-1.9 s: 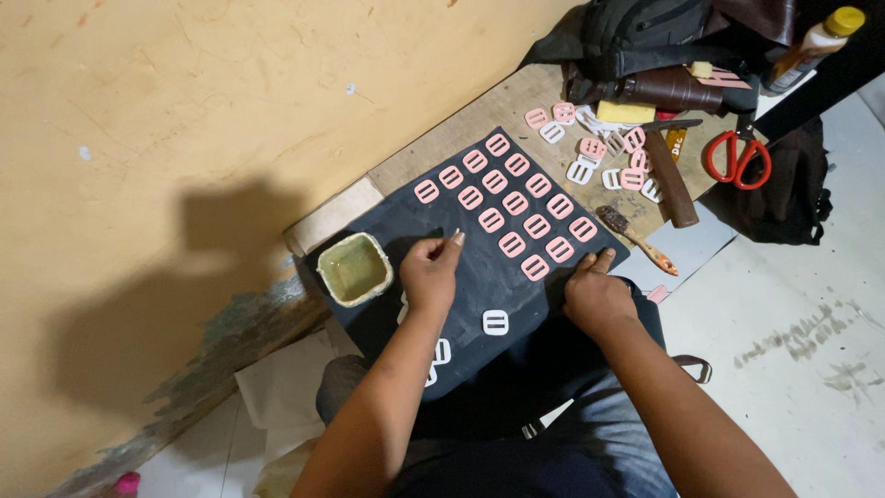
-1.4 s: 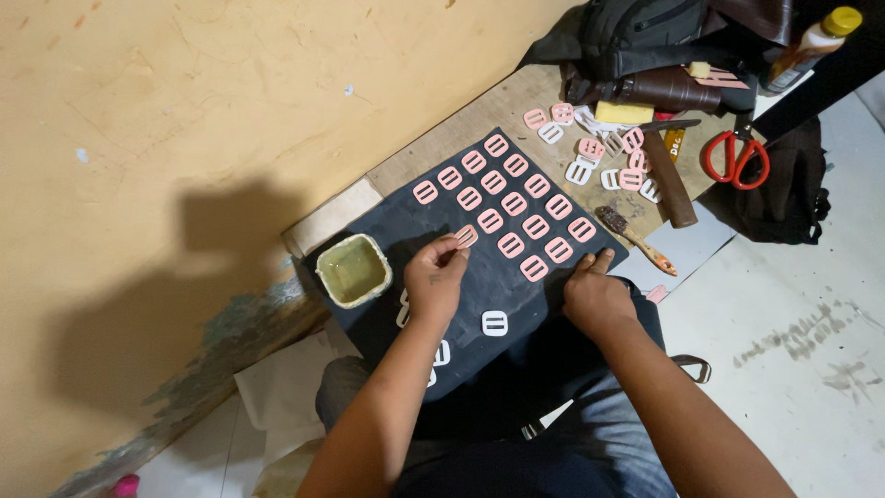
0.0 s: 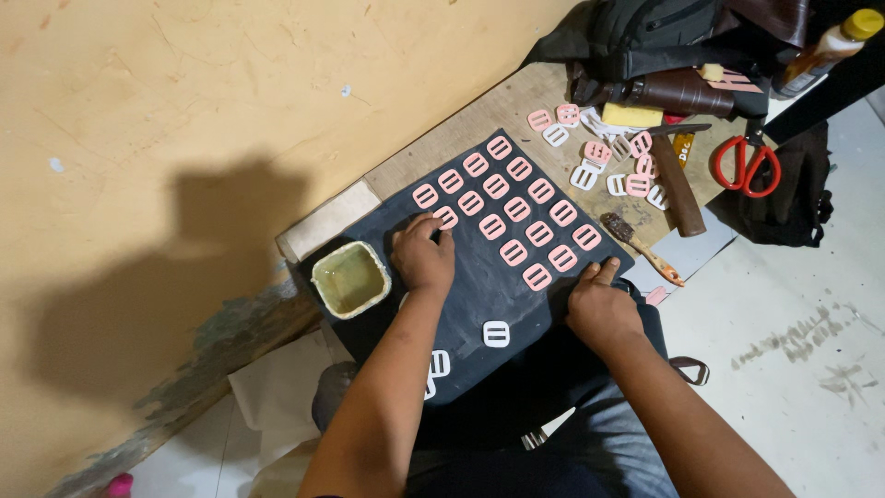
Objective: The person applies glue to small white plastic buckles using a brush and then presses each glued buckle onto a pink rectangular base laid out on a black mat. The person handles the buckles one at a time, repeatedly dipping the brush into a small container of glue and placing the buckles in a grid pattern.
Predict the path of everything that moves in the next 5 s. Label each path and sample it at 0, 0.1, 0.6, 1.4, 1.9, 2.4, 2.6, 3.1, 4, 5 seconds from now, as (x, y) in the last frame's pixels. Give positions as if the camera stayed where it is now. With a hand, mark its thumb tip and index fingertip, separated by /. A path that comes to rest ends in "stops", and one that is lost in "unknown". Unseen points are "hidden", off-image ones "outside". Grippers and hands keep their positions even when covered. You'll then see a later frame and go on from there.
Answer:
pink and white buckle: (440, 362) (440, 362) (440, 362) (440, 362) (438, 359) (433, 316) (449, 304) (467, 287) (472, 246) (467, 243)
left hand: (447, 231)/(441, 224) (446, 232)/(442, 225) (448, 233)/(445, 227) (471, 239)/(447, 210) (452, 358)/(443, 339) (436, 329)/(430, 308) (433, 313)/(434, 294) (459, 292)/(459, 277) (468, 261)/(461, 246) (464, 255)/(459, 248)
right hand: (573, 313)/(599, 263) (572, 315)/(599, 262) (575, 313)/(599, 263) (579, 307)/(599, 262) (574, 311)/(598, 261) (545, 299)/(542, 281) (465, 338)/(466, 301) (477, 285)/(483, 288) (482, 245)/(482, 252) (484, 254)/(481, 248)

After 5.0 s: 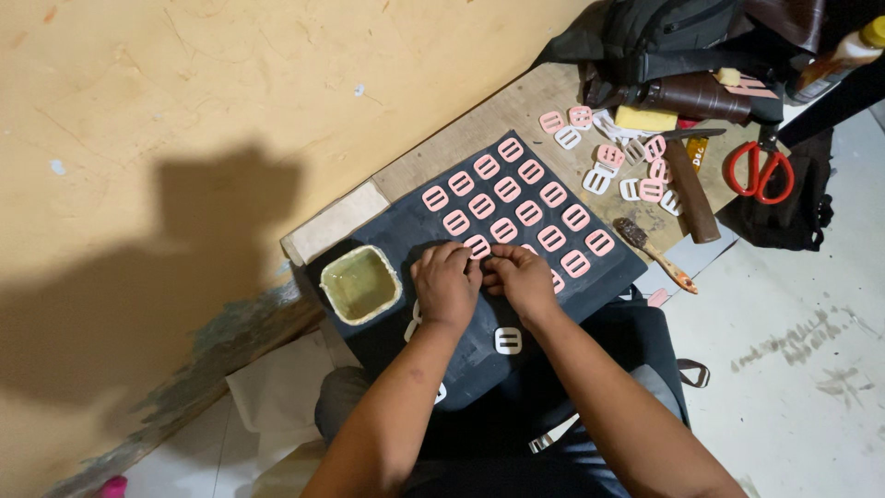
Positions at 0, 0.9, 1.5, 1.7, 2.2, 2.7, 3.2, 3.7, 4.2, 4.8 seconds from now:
pink and white buckle: hidden hidden hidden hidden (471, 336) (485, 333) (490, 329) (444, 351) (449, 356) (428, 354)
orange-handled glue brush: (655, 256) (655, 256) (655, 256) (655, 256) (655, 256) (655, 256) (655, 256) (655, 256) (659, 251) (596, 238)
left hand: (475, 260)/(470, 253) (474, 260)/(469, 253) (466, 276)/(468, 251) (465, 281)/(464, 253) (409, 258)/(431, 250) (481, 329)/(483, 323) (486, 348)/(486, 330) (449, 361)/(445, 346) (442, 369)/(438, 351) (414, 368)/(424, 351)
right hand: (494, 258)/(491, 252) (491, 259)/(485, 246) (488, 258)/(477, 238) (484, 258)/(478, 248) (474, 331)/(462, 315) (508, 325)/(490, 324) (514, 330)/(506, 316) (493, 349)/(483, 328) (702, 240)/(673, 242) (602, 237)/(610, 228)

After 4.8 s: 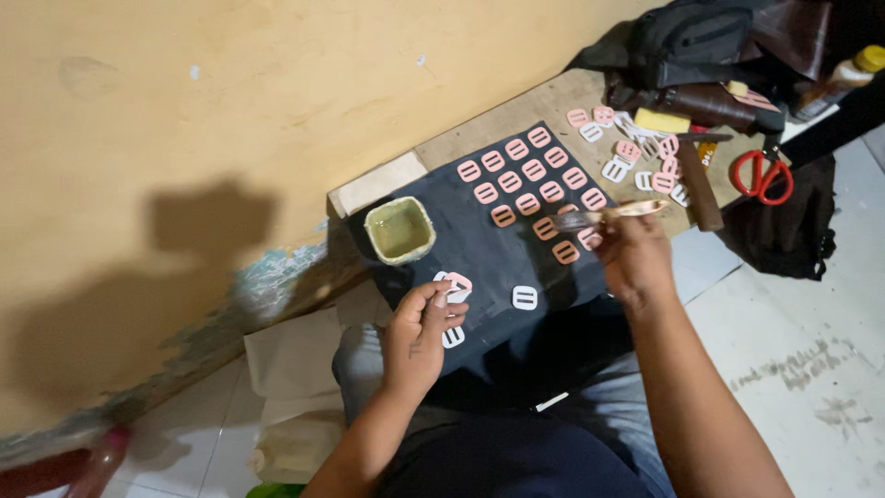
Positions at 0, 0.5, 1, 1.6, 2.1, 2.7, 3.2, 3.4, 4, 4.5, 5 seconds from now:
pink and white buckle: (456, 288) (402, 300) (381, 304) (400, 255) (446, 249) (457, 247) (469, 261) (466, 259) (426, 266) (444, 261) (484, 257)
orange-handled glue brush: (611, 213) (432, 206) (412, 207) (483, 230) (536, 249) (551, 264) (566, 260) (563, 267) (502, 244) (480, 296) (496, 304)
left hand: (444, 296)/(452, 286) (406, 309)/(386, 299) (378, 312)/(368, 302) (393, 263)/(386, 246) (440, 257)/(438, 238) (447, 258)/(444, 240) (463, 270)/(461, 252) (460, 271)/(459, 253) (417, 276)/(408, 260) (434, 272)/(425, 255) (479, 275)/(476, 246)
right hand: (616, 210)/(624, 202) (429, 214)/(428, 204) (407, 214)/(407, 202) (493, 215)/(483, 217) (503, 264)/(501, 245) (512, 277)/(513, 262) (528, 266)/(530, 244) (524, 277)/(526, 253) (486, 255)/(491, 253) (482, 278)/(488, 258) (497, 288)/(495, 260)

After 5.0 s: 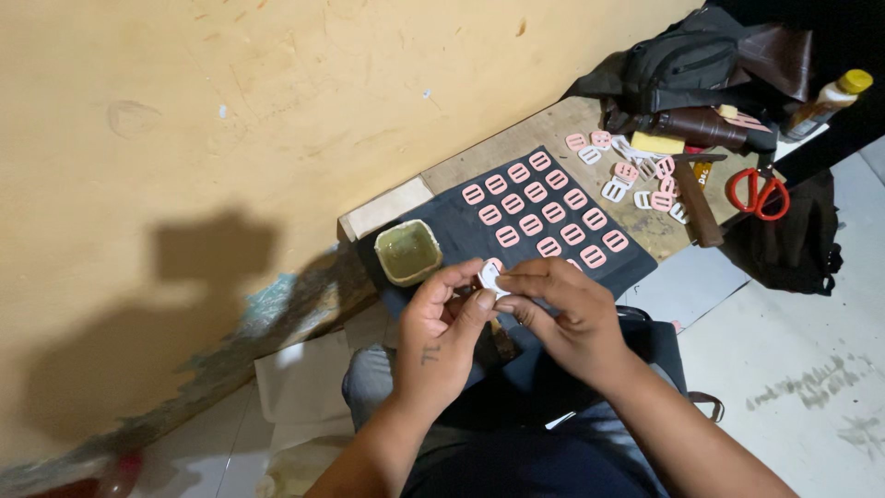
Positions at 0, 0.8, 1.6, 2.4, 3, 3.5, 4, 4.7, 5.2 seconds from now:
pink and white buckle: (491, 278) (502, 289) (512, 297) (514, 297) (520, 305) (510, 308) (499, 304) (479, 304) (475, 301)
orange-handled glue brush: (499, 332) (499, 332) (499, 332) (499, 332) (499, 332) (499, 332) (499, 332) (488, 317) (510, 313)
left hand: (487, 295)/(484, 268) (498, 307)/(499, 279) (498, 315)/(496, 290) (495, 310)/(490, 297) (501, 329)/(501, 300) (494, 322)/(496, 304) (480, 327)/(482, 306) (470, 317)/(464, 304) (466, 312)/(462, 302)
right hand: (504, 308)/(502, 280) (517, 315)/(517, 291) (544, 305)/(529, 282) (526, 322)/(529, 297) (529, 323)/(528, 301) (525, 335)/(537, 323) (508, 356)/(511, 336) (488, 341)/(505, 320) (483, 334)/(494, 317)

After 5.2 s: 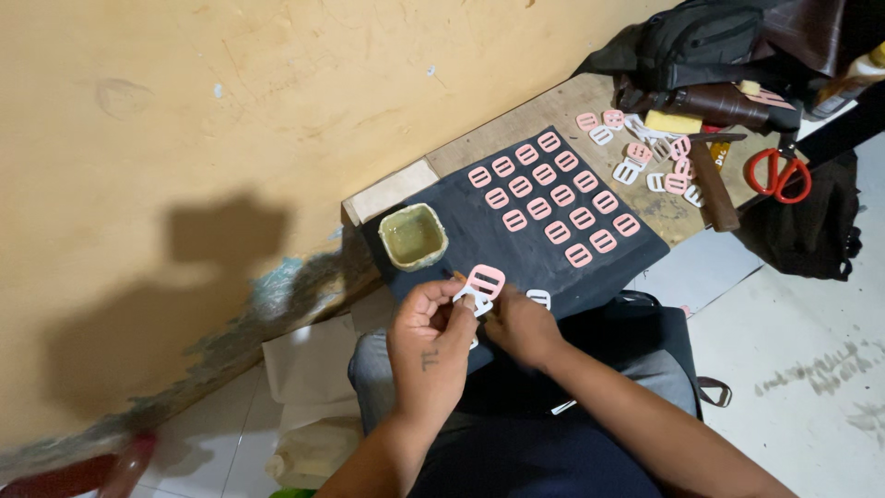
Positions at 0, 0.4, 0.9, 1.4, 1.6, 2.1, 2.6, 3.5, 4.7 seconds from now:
pink and white buckle: (480, 288) (467, 281) (466, 287) (457, 282) (466, 288) (456, 285) (472, 291) (500, 283) (498, 299)
orange-handled glue brush: (516, 300) (550, 296) (537, 321) (555, 297) (558, 286) (546, 286) (494, 302) (498, 293) (498, 293)
left hand: (471, 299)/(467, 289) (463, 294)/(460, 286) (459, 304)/(457, 294) (452, 294)/(448, 283) (457, 300)/(455, 289) (449, 298)/(447, 286) (458, 301)/(449, 286) (460, 300)/(460, 278) (490, 304)/(485, 294)
right hand: (488, 320)/(500, 303) (520, 309)/(521, 286) (512, 322)/(509, 298) (520, 311)/(518, 295) (529, 305)/(522, 292) (531, 310)/(524, 294) (490, 314)/(500, 298) (522, 289)/(513, 303) (514, 318)/(509, 311)

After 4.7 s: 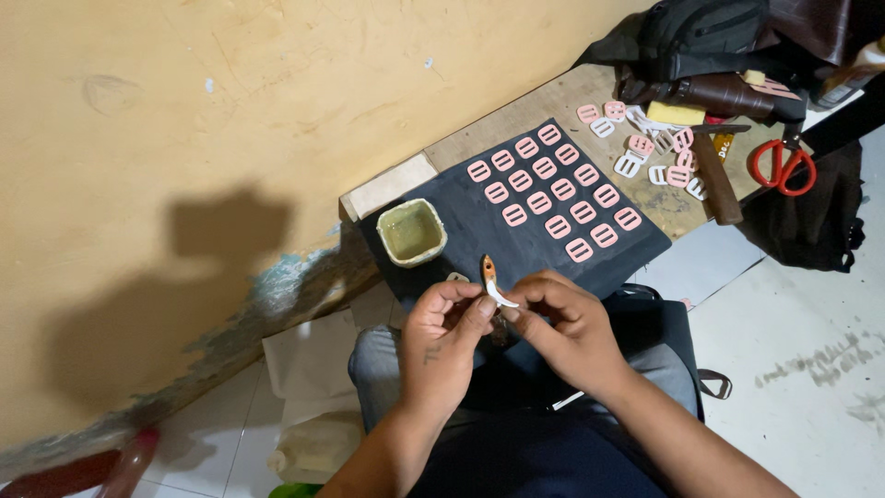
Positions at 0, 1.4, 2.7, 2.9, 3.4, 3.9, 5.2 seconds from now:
pink and white buckle: (498, 296) (503, 289) (514, 300) (508, 297) (510, 303) (518, 314) (516, 304)
left hand: (489, 302)/(484, 291) (486, 305)/(480, 292) (502, 311)/(502, 288) (494, 306)/(496, 285) (501, 310)/(502, 295) (507, 317)/(506, 295) (497, 310)/(502, 296)
right hand: (514, 316)/(508, 308) (522, 308)/(525, 294) (525, 309)/(534, 280) (529, 311)/(528, 282) (535, 305)/(529, 293) (534, 305)/(529, 296) (530, 307)/(525, 276)

